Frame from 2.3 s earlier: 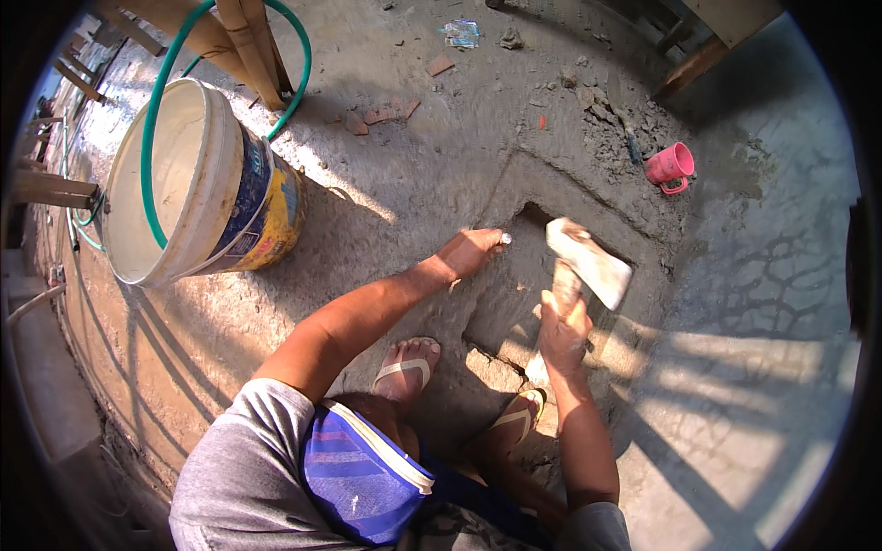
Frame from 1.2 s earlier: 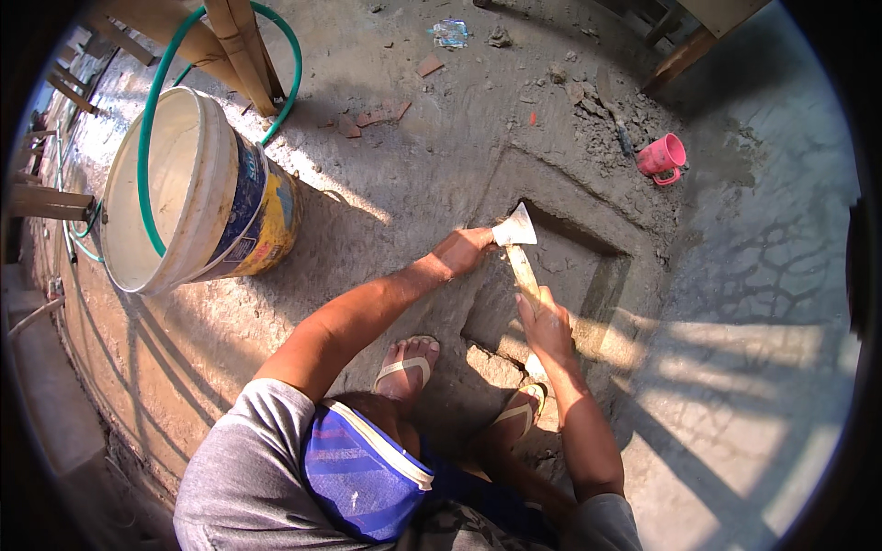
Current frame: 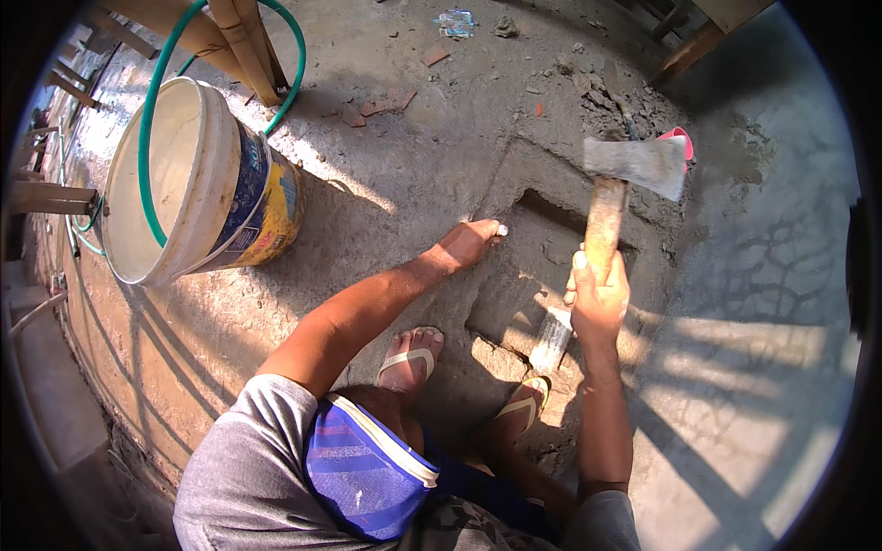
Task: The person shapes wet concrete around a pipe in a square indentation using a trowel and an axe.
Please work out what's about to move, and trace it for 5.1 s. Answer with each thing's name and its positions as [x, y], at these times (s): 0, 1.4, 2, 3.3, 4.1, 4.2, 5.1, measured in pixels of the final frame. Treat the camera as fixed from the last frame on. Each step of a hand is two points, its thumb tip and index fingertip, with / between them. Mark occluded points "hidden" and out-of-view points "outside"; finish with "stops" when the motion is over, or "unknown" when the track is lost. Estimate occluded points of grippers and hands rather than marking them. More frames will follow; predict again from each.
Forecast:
axe with wooden handle: [608, 204] [688, 262] [581, 230] [526, 227] [650, 170] [753, 245] [554, 196]
small metal chisel: [499, 234] [472, 207] [496, 217] [500, 217] stops
left hand: [495, 239]/[496, 235] [480, 203]/[482, 206] [498, 225]/[495, 219] [503, 225]/[502, 220] [495, 226]/[496, 220] [496, 227]/[497, 222] [498, 232]/[500, 227]
right hand: [578, 256]/[580, 253] [622, 263]/[636, 254] [553, 264]/[555, 272] [541, 268]/[553, 267] [598, 220]/[613, 209] [658, 219]/[675, 213] [554, 251]/[564, 239]

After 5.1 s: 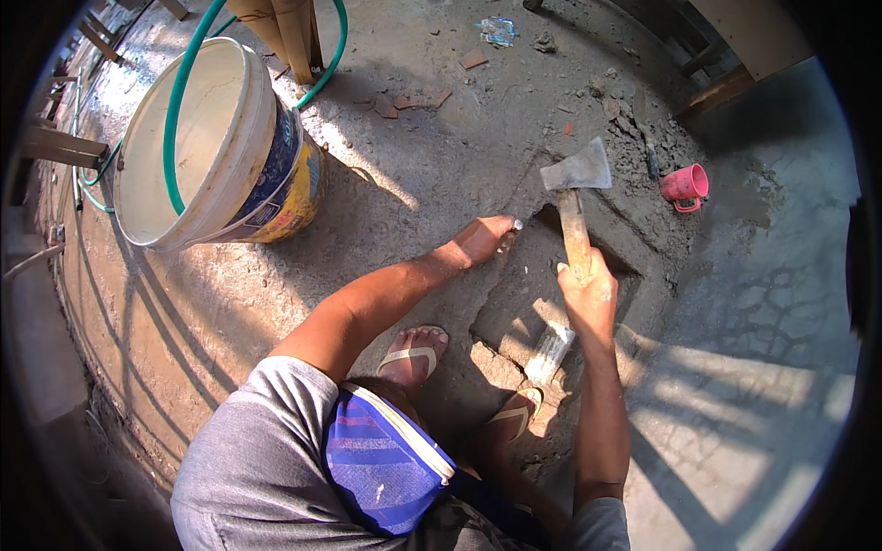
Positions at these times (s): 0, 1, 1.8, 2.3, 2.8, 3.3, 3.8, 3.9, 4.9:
axe with wooden handle: [572, 214] [545, 229] [750, 270] [724, 238] [640, 218] [602, 227] [559, 232] [571, 256] [509, 267]
small metal chisel: [514, 230] [514, 229] [516, 230] [516, 231] [512, 232] [508, 233] [511, 235] [505, 231] [489, 232]
left hand: [509, 241]/[511, 236] [510, 240]/[513, 234] [511, 238]/[509, 234] [510, 237]/[510, 234] [507, 238]/[509, 235] [505, 238]/[504, 235] [506, 237]/[508, 235] [504, 237]/[505, 234] [482, 241]/[492, 217]
right hand: [566, 266]/[576, 256] [557, 286]/[564, 272] [663, 251]/[680, 245] [649, 248]/[666, 240] [593, 262]/[608, 252] [566, 273]/[575, 264] [543, 284]/[552, 277] [543, 282]/[555, 275] [475, 306]/[483, 303]

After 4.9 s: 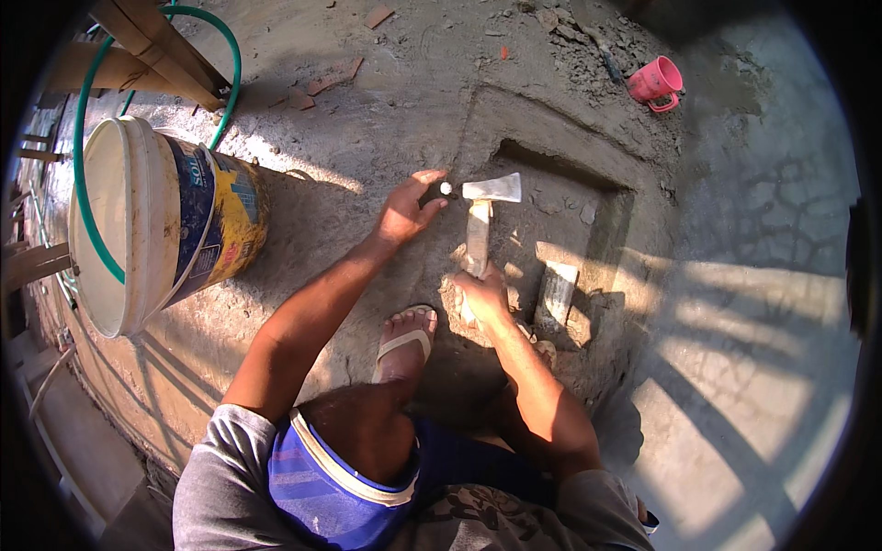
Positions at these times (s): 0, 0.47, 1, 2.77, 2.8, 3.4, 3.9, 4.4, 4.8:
axe with wooden handle: [480, 220] [494, 223] [494, 221] [501, 223] [504, 222] [512, 217] [543, 179] [568, 167] [546, 175]
small metal chisel: [446, 190] [444, 193] [435, 193] [434, 193] [433, 194] [427, 187] [460, 188] stops
left hand: [442, 201]/[444, 173] [453, 205]/[451, 175] [449, 200]/[445, 191] [436, 207]/[431, 181] [439, 205]/[434, 181] [440, 190]/[438, 184] [464, 192]/[465, 185] stops
right hand: [455, 272]/[463, 266] [457, 269]/[464, 262] [464, 268]/[471, 263] [470, 260]/[478, 258] [475, 258]/[483, 257] [492, 245]/[492, 253] [519, 223]/[530, 231] [538, 215]/[547, 215] [527, 222]/[544, 224]

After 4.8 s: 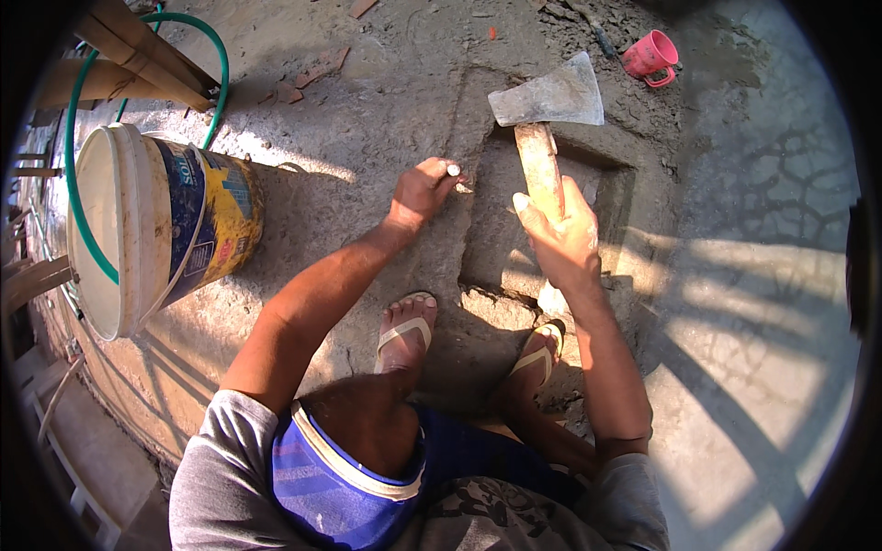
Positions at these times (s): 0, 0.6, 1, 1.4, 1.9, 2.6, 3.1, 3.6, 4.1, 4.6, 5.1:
axe with wooden handle: [537, 152] [536, 194] [514, 177] [505, 197] [525, 201] [527, 215] [516, 216] [517, 226] [493, 207] [538, 216] [514, 199]
small metal chisel: [455, 174] [463, 172] [462, 174] [465, 176] [446, 178] [438, 151] [435, 170] [447, 174] [456, 275] [462, 303] [453, 167]
left hand: [463, 180]/[457, 170] [467, 178]/[460, 167] [464, 179]/[460, 165] [467, 179]/[465, 165] [458, 183]/[452, 176] [448, 147]/[445, 144] [449, 170]/[438, 170] [449, 172]/[442, 170] [449, 273]/[466, 264] [458, 306]/[472, 296] [460, 171]/[457, 166]
right hand: [520, 201]/[539, 203] [512, 210]/[534, 196] [503, 206]/[518, 194] [496, 218]/[514, 213] [507, 227]/[513, 235] [511, 234]/[513, 244] [504, 238]/[508, 247] [498, 245]/[504, 252] [495, 245]/[507, 234] [533, 252]/[547, 235] [504, 239]/[512, 236]

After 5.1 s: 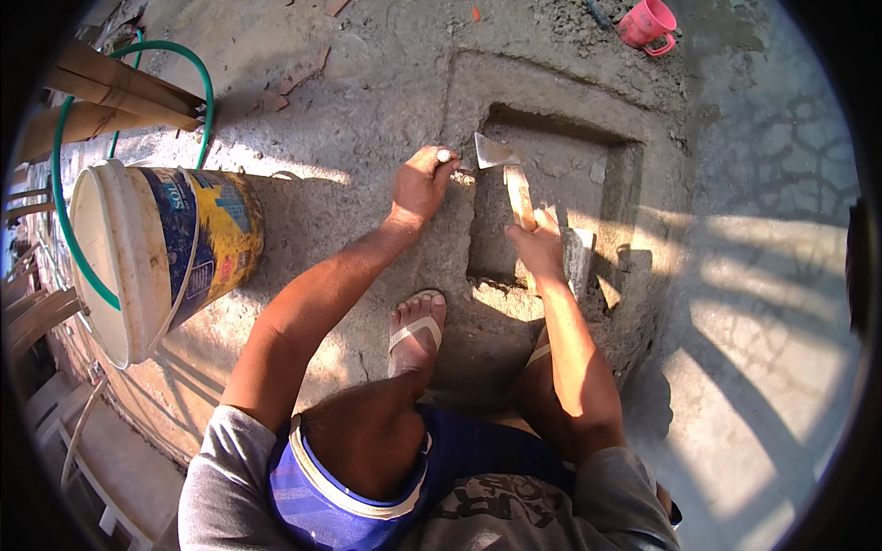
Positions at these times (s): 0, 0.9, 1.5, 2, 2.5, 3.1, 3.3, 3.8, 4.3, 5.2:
axe with wooden handle: [517, 185] [524, 182] [543, 140] [543, 122] [518, 135] [542, 140] [608, 109] [599, 124] [541, 140] [602, 120]
small metal chisel: [448, 158] [455, 138] [477, 142] [471, 145] [463, 154] [472, 147] [490, 151] [482, 151] [469, 151] [492, 149]
left hand: [456, 161]/[452, 157] [468, 142]/[467, 142] [482, 157]/[473, 147] [479, 162]/[462, 159] [470, 166]/[459, 162] [480, 161]/[470, 158] [494, 167]/[483, 159] [490, 167]/[475, 165] [478, 164]/[469, 160] [494, 165]/[478, 162]
right hand: [509, 228]/[518, 224] [510, 221]/[514, 229] [525, 178]/[525, 190] [540, 178]/[554, 173] [512, 193]/[530, 188] [524, 192]/[537, 197] [567, 160]/[582, 160] [553, 183]/[571, 186] [534, 197]/[554, 196] [570, 172]/[583, 170]

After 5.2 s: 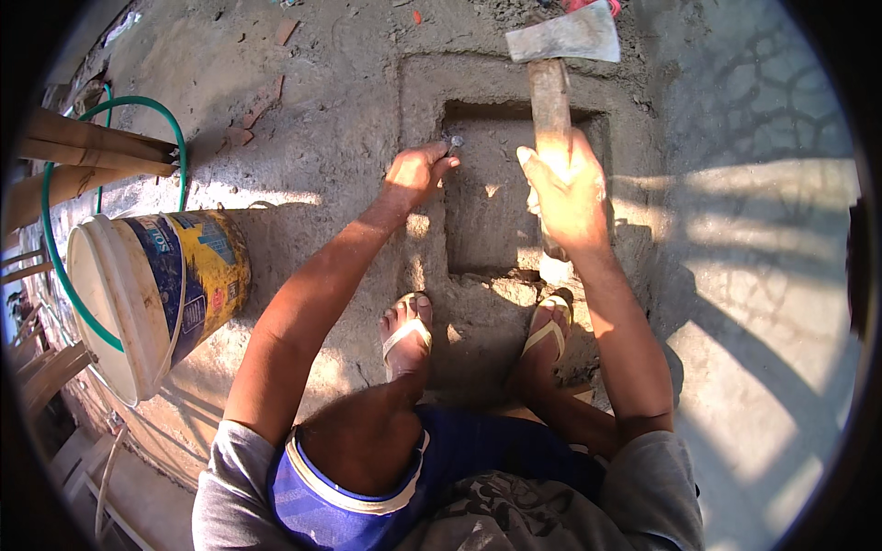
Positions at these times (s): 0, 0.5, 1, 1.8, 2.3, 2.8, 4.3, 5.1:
axe with wooden handle: [550, 96] [594, 77] [480, 147] [485, 176] [473, 146] [440, 137] [756, 40] [456, 126]
small metal chisel: [453, 146] [453, 148] [449, 151] [397, 119] [384, 126] [405, 128] [414, 127] [414, 131]
left hand: [457, 161]/[441, 161] [460, 162]/[442, 161] [456, 168]/[443, 167] [411, 123]/[404, 119] [403, 129]/[391, 125] [419, 139]/[406, 135] stops
right hand: [525, 155]/[539, 151] [533, 136]/[549, 134] [503, 198]/[514, 191] [483, 227]/[489, 213] [473, 209]/[484, 205] [458, 186]/[474, 173] [557, 22]/outside [475, 182]/[482, 162]

